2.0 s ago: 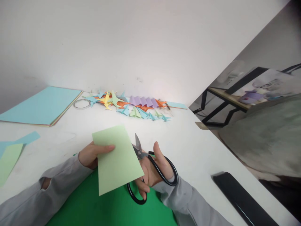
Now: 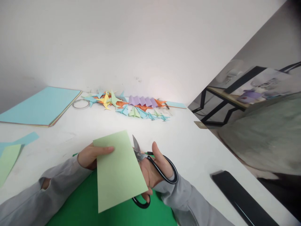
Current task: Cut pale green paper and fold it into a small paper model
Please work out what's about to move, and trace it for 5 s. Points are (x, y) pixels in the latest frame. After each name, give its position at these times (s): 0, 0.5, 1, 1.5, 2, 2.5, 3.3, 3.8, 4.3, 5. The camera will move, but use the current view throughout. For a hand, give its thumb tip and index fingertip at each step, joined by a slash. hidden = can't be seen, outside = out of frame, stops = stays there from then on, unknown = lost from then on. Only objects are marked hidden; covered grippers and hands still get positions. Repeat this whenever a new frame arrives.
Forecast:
black-handled scissors: (147, 163) (148, 161) (147, 162) (147, 160) (148, 157) (147, 157) (163, 141) (168, 135) (169, 137) (169, 138)
pale green paper sheet: (118, 169) (118, 166) (120, 175) (121, 175) (122, 174) (123, 179) (121, 169) (120, 158) (121, 156) (118, 152)
left hand: (115, 148)/(121, 147) (114, 146)/(119, 145) (118, 152)/(124, 152) (118, 152)/(124, 151) (120, 151)/(125, 151) (120, 154)/(125, 153) (119, 149)/(121, 148) (115, 146)/(117, 141) (115, 147)/(117, 139) (116, 145)/(114, 138)
right hand: (151, 143)/(123, 147) (154, 140)/(124, 145) (152, 139)/(123, 152) (153, 139)/(127, 143) (155, 137)/(128, 139) (154, 137)/(127, 140) (168, 129)/(157, 131) (165, 139)/(172, 131) (164, 141)/(168, 135) (164, 140)/(167, 137)

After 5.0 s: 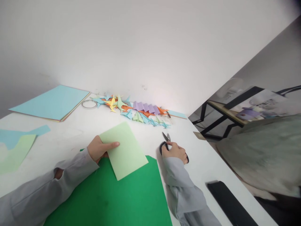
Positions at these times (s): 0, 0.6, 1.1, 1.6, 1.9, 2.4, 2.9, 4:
pale green paper sheet: (123, 151) (127, 157) (130, 154) (131, 156) (130, 157) (130, 151) (127, 152) (130, 158)
pale green paper sheet: hidden hidden hidden hidden hidden (121, 167) (110, 160) (76, 130)
left hand: (122, 143)/(119, 138) (125, 147)/(124, 147) (121, 143)/(124, 145) (123, 144)/(125, 149) (121, 143)/(126, 147) (124, 145)/(123, 143) (120, 143)/(122, 141) (126, 146)/(126, 138)
right hand: (165, 145)/(167, 144) (134, 154)/(138, 154) (136, 151)/(133, 151) (137, 148)/(131, 153) (136, 151)/(129, 153) (137, 148)/(133, 146) (134, 150)/(132, 147) (136, 151)/(134, 152)

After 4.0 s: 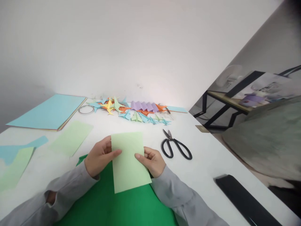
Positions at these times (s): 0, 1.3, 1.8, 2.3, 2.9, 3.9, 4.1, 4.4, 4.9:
pale green paper sheet: (130, 161) (125, 171) (122, 184) (123, 190) (127, 175) (128, 154) (134, 146) (131, 150) (128, 145)
left hand: (124, 150)/(124, 141) (121, 151)/(122, 153) (124, 162)/(127, 162) (126, 162)/(131, 167) (120, 152)/(119, 153) (112, 136)/(112, 135) (112, 139)/(110, 126) (120, 155)/(123, 145) (121, 155)/(120, 144)
right hand: (136, 154)/(134, 154) (140, 154)/(147, 157) (131, 165)/(132, 167) (129, 165)/(128, 169) (137, 155)/(139, 158) (143, 149)/(149, 154) (147, 144)/(152, 148) (145, 146)/(149, 150) (143, 154)/(144, 141)

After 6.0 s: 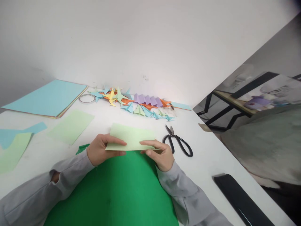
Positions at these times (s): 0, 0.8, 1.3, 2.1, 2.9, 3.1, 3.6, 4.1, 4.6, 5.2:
left hand: (126, 154)/(127, 145) (126, 141)/(124, 142) (122, 136)/(117, 140) (121, 137)/(114, 136) (122, 138)/(114, 138) (122, 138)/(114, 138) (122, 137)/(115, 138) stops
right hand: (143, 150)/(141, 143) (142, 143)/(146, 148) (141, 142)/(147, 144) (142, 142)/(147, 140) (144, 139)/(148, 143) stops

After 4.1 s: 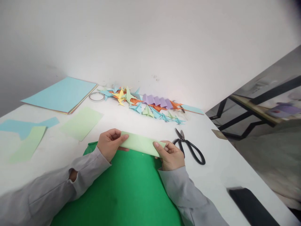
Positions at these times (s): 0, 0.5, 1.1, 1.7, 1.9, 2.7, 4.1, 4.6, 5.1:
pale green paper sheet: (141, 144) (141, 144) (141, 144) (141, 143) (141, 143) (132, 141) (136, 142) stops
left hand: (131, 135)/(124, 138) (131, 135)/(124, 138) (131, 135)/(124, 138) (131, 136)/(123, 137) (131, 135)/(123, 137) (120, 133)/(117, 133) (127, 142)/(131, 142) stops
right hand: (154, 141)/(157, 145) (154, 142)/(156, 145) (154, 142)/(156, 144) (154, 141)/(156, 145) (154, 141)/(157, 146) (144, 138)/(146, 142) (144, 142)/(148, 145) (145, 142)/(148, 145) (145, 140)/(148, 144)

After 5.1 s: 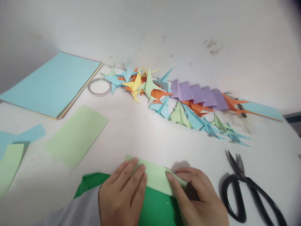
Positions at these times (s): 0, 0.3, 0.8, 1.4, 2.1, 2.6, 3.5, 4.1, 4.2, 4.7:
left hand: (140, 187)/(150, 177) (142, 186)/(149, 175) (140, 193)/(151, 178) (132, 192)/(149, 178) stops
right hand: (171, 175)/(174, 178) (170, 174)/(173, 177) (178, 197)/(179, 186) (174, 196)/(173, 183) (174, 195)/(172, 181) (175, 194)/(173, 180) (178, 195)/(177, 180) (178, 194)/(177, 180) (177, 195)/(177, 180) (179, 196)/(176, 183)

